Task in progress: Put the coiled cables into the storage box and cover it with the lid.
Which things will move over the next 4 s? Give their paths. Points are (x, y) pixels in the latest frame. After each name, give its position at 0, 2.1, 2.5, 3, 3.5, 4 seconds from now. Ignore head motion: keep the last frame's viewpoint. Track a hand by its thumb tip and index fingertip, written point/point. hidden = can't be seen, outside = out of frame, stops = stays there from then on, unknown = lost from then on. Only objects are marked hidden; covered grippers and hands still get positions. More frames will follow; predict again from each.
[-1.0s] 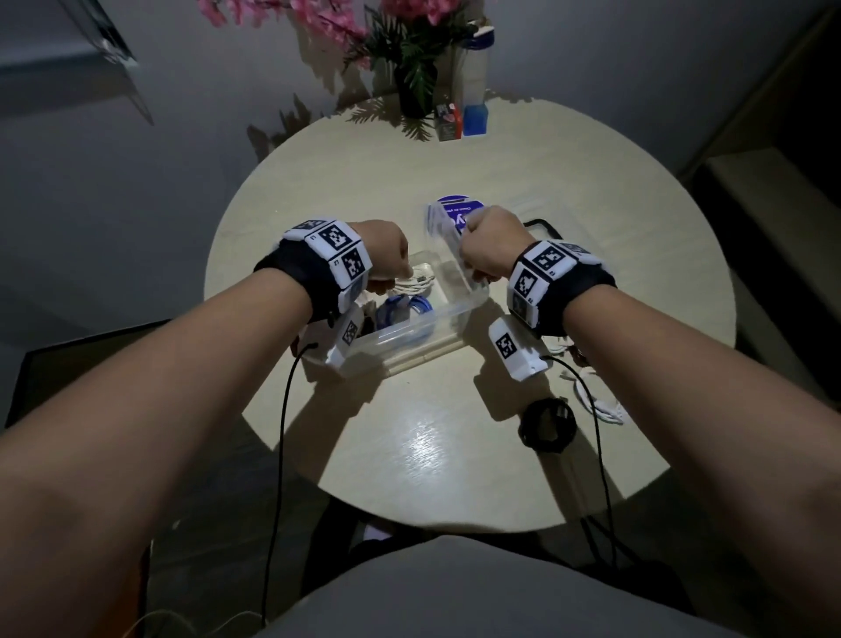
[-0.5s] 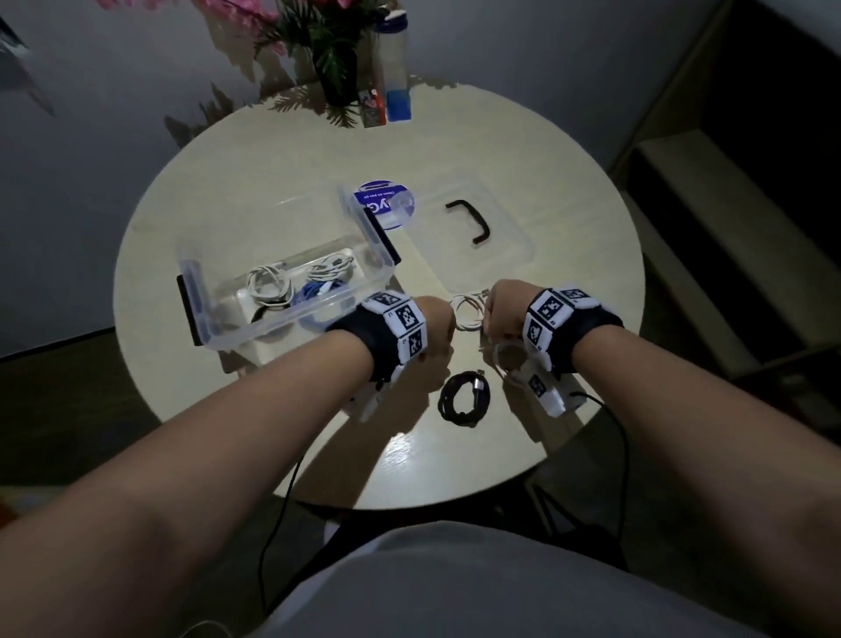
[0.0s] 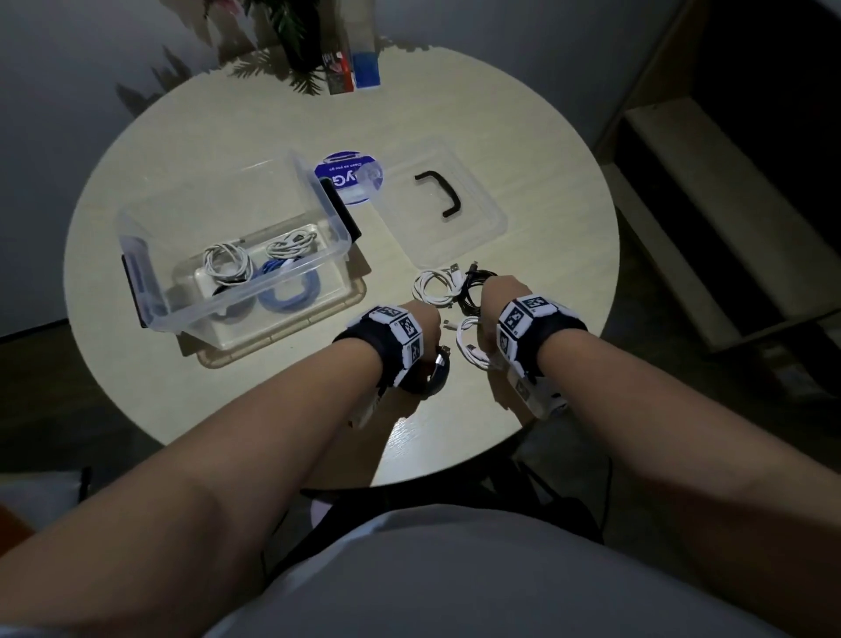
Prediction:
black coiled cable: (427, 372) (230, 292) (230, 292) (230, 292) (230, 292) hidden
white coiled cable: (474, 342) (303, 262) stops
white coiled cable: (436, 285) (436, 285) (436, 285) (446, 286) (438, 276) (290, 188)
black coiled cable: (474, 288) (474, 288) (474, 288) (475, 292) (474, 275) (342, 186)
left hand: (431, 358)/(429, 349) (246, 236)/(240, 247) (393, 228)/(384, 241) (426, 285)/(417, 282) (414, 259)/(409, 257) (263, 183)/(270, 166)
right hand: (488, 314)/(492, 302) (304, 182)/(305, 202) (436, 228)/(428, 240) (493, 287)/(491, 272) (483, 266)/(484, 268) (360, 178)/(355, 166)

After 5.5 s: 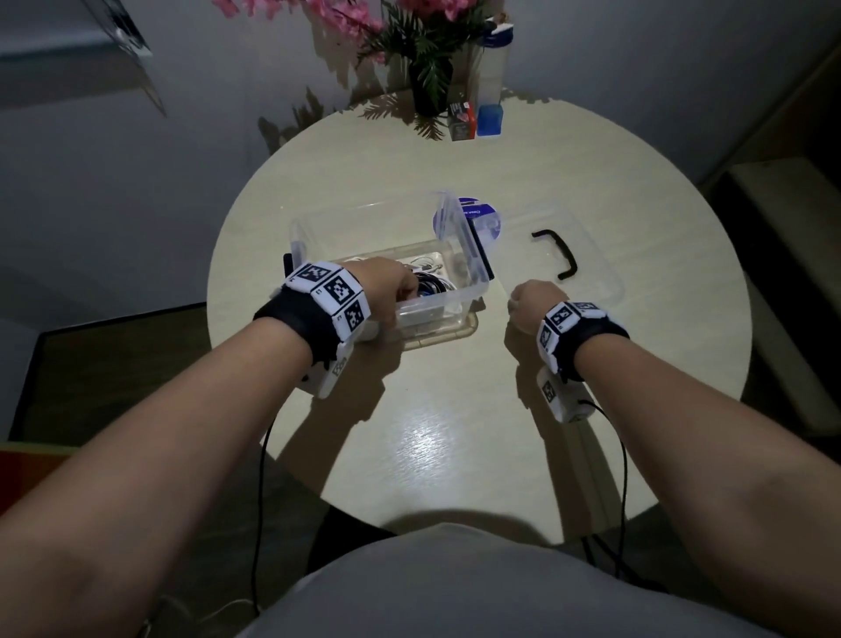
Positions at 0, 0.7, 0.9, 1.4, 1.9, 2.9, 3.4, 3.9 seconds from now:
clear lid with black handle: (552, 259) (519, 320) (518, 338) (524, 341) (552, 310) (393, 227) (388, 242) (391, 243)
left hand: (391, 322)/(402, 304) (480, 336)/(466, 340) (481, 362)/(462, 364) (500, 348)/(472, 359) (532, 332)/(528, 313) (311, 222)/(299, 229) (305, 250)/(300, 261) (313, 245)/(322, 283)
right hand: (515, 332)/(518, 320) (539, 324)/(543, 322) (531, 341)/(540, 327) (538, 344)/(578, 302) (587, 301)/(609, 299) (479, 205)/(475, 209) (466, 224)/(474, 229) (454, 225)/(467, 253)

